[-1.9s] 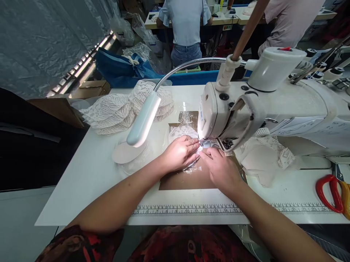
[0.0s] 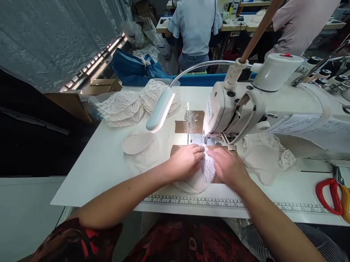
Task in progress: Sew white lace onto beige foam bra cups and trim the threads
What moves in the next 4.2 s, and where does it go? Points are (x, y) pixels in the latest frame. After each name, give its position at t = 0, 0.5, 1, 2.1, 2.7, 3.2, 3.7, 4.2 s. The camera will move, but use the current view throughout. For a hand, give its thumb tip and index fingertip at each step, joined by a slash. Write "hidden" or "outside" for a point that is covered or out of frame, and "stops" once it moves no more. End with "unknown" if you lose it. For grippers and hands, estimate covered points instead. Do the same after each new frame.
beige foam bra cup with white lace: (194, 172) (191, 162) (189, 157) (186, 157) (185, 156) (186, 155) (184, 146) (185, 139)
left hand: (202, 161)/(205, 155) (199, 155)/(204, 144) (197, 158)/(202, 153) (199, 165)/(205, 163) (199, 165)/(207, 161) (196, 163)/(205, 156) (195, 152)/(205, 146) (196, 147)/(205, 146)
right hand: (217, 159)/(207, 155) (214, 156)/(206, 151) (219, 155)/(209, 150) (219, 172)/(207, 168) (219, 169)/(207, 164) (220, 170)/(208, 164) (217, 160)/(206, 155) (216, 156)/(204, 146)

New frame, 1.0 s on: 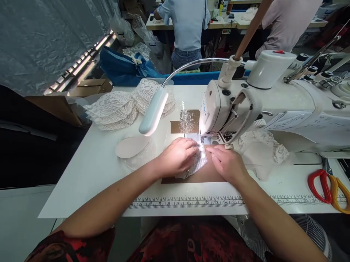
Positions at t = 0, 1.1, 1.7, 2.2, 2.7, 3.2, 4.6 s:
beige foam bra cup with white lace: (186, 158) (184, 158) (182, 157) (183, 155) (181, 146) (181, 140) (186, 159)
left hand: (194, 159)/(199, 153) (196, 166)/(203, 163) (197, 166)/(204, 160) (194, 163)/(203, 156) (192, 152)/(201, 145) (193, 148)/(202, 146) (199, 158)/(196, 155)
right hand: (216, 154)/(206, 150) (216, 171)/(204, 167) (217, 168)/(205, 163) (218, 169)/(205, 164) (214, 159)/(203, 155) (213, 155)/(201, 145) (214, 155)/(203, 148)

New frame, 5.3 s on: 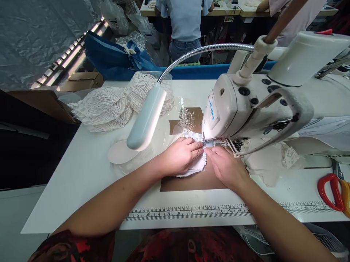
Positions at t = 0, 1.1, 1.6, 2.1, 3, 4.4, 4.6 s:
beige foam bra cup with white lace: (186, 154) (185, 145) stops
left hand: (197, 158)/(204, 149) (199, 157)/(202, 148) (195, 159)/(202, 156) (199, 159)/(203, 153) (201, 161)/(204, 152) (199, 161)/(201, 154) (199, 159)/(200, 155)

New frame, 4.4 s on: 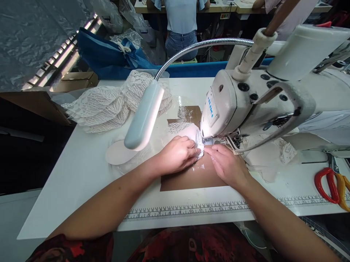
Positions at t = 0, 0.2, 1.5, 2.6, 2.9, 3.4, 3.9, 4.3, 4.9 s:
beige foam bra cup with white lace: (185, 142) (185, 142) (184, 138) (176, 131) (167, 127) stops
beige foam bra cup with white lace: (122, 153) (122, 153) (122, 153) (122, 153) (120, 155) (187, 220) (195, 175) (195, 169) (189, 167)
left hand: (198, 159)/(200, 153) (199, 157)/(199, 153) (199, 154)/(201, 146) (182, 136)/(181, 130) (149, 143)/(138, 135) (181, 193)/(180, 179) (193, 148)/(196, 143) (202, 161)/(203, 153) (200, 160)/(202, 145)
right hand: (216, 156)/(204, 149) (217, 157)/(203, 151) (217, 157)/(203, 151) (213, 156)/(205, 150) (213, 158)/(205, 151) (216, 159)/(208, 155) (208, 166)/(207, 164) (209, 161)/(206, 155) (208, 157)/(206, 151)

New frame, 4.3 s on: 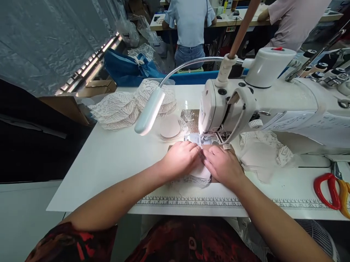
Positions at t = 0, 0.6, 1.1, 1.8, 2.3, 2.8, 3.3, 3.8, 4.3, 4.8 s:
beige foam bra cup with white lace: (191, 164) (187, 162) (186, 160) (184, 158) (183, 158) (184, 153) (184, 153) (186, 150) (186, 146) (185, 143)
left hand: (198, 157)/(200, 150) (197, 157)/(200, 144) (198, 164)/(201, 153) (196, 162)/(199, 154) (195, 162)/(199, 155) (195, 155)/(198, 149) (196, 158)/(202, 151) (197, 154)/(202, 148) (196, 149)/(202, 144) (194, 156)/(199, 147)
right hand: (206, 158)/(204, 154) (206, 155)/(204, 150) (211, 152)/(206, 148) (214, 156)/(204, 154) (211, 156)/(201, 151) (212, 152)/(204, 145) (211, 154)/(201, 148) (211, 152)/(202, 146) (209, 154)/(202, 148) (212, 155)/(201, 147)

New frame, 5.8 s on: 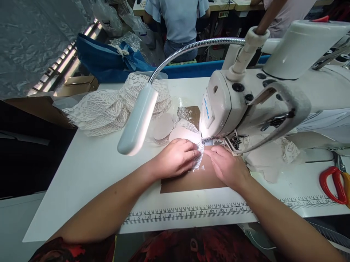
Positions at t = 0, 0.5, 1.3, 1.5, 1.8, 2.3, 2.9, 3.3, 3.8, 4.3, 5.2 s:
beige foam bra cup with white lace: (186, 144) (186, 144) (185, 142) (185, 142) (185, 141) (184, 136) (182, 134) (181, 153) (181, 151) (182, 150) (182, 140)
left hand: (197, 163)/(201, 155) (198, 159)/(200, 154) (199, 159)/(202, 145) (198, 159)/(202, 147) (198, 159)/(203, 149) (197, 152)/(203, 147) (197, 151)/(198, 141) (193, 177)/(191, 163) (201, 167)/(198, 169) (202, 164)/(204, 158) (193, 150)/(199, 143)
right hand: (217, 158)/(204, 151) (214, 160)/(202, 154) (216, 162)/(204, 157) (215, 163)/(203, 159) (215, 163)/(204, 160) (217, 156)/(204, 147) (217, 158)/(204, 151) (217, 157)/(207, 151) (208, 163)/(204, 162) (210, 166)/(207, 168) (205, 160)/(202, 154)

